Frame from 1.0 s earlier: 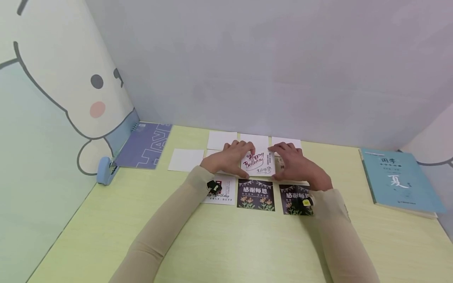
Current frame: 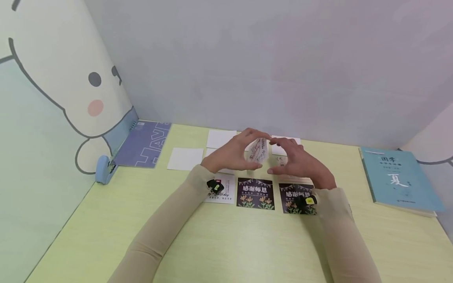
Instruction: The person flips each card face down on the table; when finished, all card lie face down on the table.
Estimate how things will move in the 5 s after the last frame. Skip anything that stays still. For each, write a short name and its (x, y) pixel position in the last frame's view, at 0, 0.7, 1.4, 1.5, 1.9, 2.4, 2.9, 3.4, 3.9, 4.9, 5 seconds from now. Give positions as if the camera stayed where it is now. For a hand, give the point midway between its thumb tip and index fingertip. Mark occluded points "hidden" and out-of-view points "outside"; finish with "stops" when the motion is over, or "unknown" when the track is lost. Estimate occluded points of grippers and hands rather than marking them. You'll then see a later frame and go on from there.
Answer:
white Happy Birthday script card: (258, 152) (264, 151) (258, 161) (258, 161) (257, 163) (261, 158) stops
beige card with Chinese lettering: (280, 162) (280, 162) (280, 162) (280, 162) (280, 162) (280, 162) (280, 162) (280, 162) (280, 162) (304, 168) (304, 168)
left hand: (267, 152) (263, 148) (251, 161) (250, 162) (251, 163) (250, 167) (264, 164) (289, 169) stops
right hand: (270, 157) (267, 159) (268, 164) (267, 164) (267, 161) (272, 157) (288, 155) (305, 164) stops

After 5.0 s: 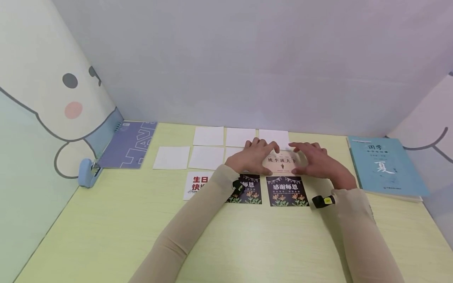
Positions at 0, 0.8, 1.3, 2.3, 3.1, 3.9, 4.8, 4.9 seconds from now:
beige card with Chinese lettering: (282, 163) (284, 160) (286, 156) (287, 148) (283, 153) (279, 161) (268, 167) (268, 167)
left hand: (277, 165) (276, 164) (288, 160) (288, 144) (275, 153) (272, 152) (229, 160) (220, 164)
right hand: (293, 159) (295, 157) (297, 151) (295, 151) (292, 159) (287, 163) (257, 166) (249, 170)

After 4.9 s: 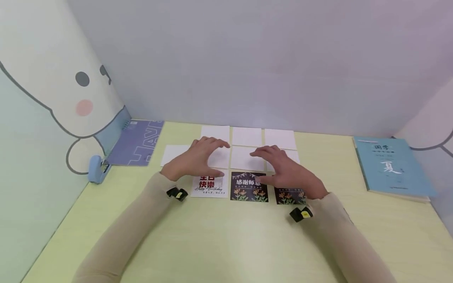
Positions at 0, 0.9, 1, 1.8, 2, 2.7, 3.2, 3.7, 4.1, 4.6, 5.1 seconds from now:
white card with bold red Chinese characters: (210, 184) (210, 184) (205, 183) (203, 181) (203, 181) (202, 179) (197, 172) (197, 169) (200, 168) (196, 171) (197, 184)
left hand: (227, 162) (204, 183) (205, 183) (203, 180) (203, 180) (213, 182) (211, 172) (208, 167) (205, 166) (196, 168) (196, 183)
right hand: (255, 168) (225, 180) (226, 181) (223, 184) (223, 183) (222, 182) (224, 169) (220, 175) (222, 175) (222, 177) (222, 185)

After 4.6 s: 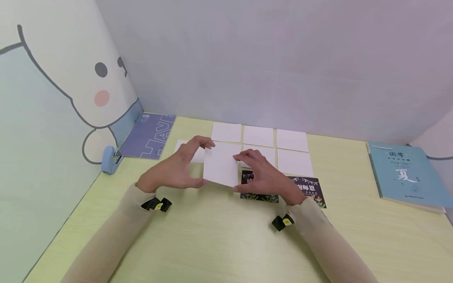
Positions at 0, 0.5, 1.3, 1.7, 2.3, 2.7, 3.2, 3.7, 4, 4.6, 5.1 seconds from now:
white card with bold red Chinese characters: (221, 166) (219, 179) (209, 171) stops
dark floral greeting card: (258, 189) (258, 189) (258, 189) (258, 189) (258, 189) (267, 183) (264, 180) (267, 180) (267, 176) (275, 171) (278, 175)
left hand: (209, 165) (207, 179) (215, 181) (233, 182) (256, 182) (260, 184) (257, 180) (262, 182) (260, 178) (266, 177) (260, 175)
right hand: (233, 175) (233, 183) (244, 180) (261, 188) (263, 189) (264, 188) (267, 185) (269, 185) (269, 179) (266, 180) (265, 183)

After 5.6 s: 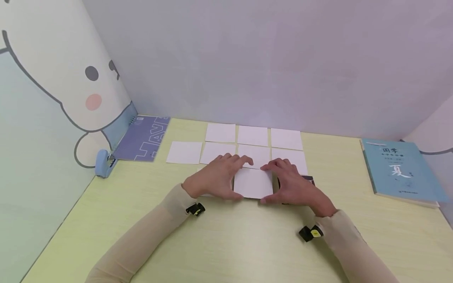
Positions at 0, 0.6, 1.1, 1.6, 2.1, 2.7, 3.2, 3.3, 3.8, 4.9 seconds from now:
dark floral greeting card: (307, 182) (307, 182) (307, 182) (307, 182) (317, 194) (316, 189) (316, 181) (316, 178) (326, 168) (309, 184)
left hand: (248, 182) (249, 183) (266, 183) (298, 192) (302, 192) (299, 187) (311, 184) (309, 181) (318, 173) (291, 186)
right hand: (262, 188) (264, 187) (287, 186) (302, 192) (305, 193) (308, 191) (310, 184) (312, 182) (310, 182) (308, 194)

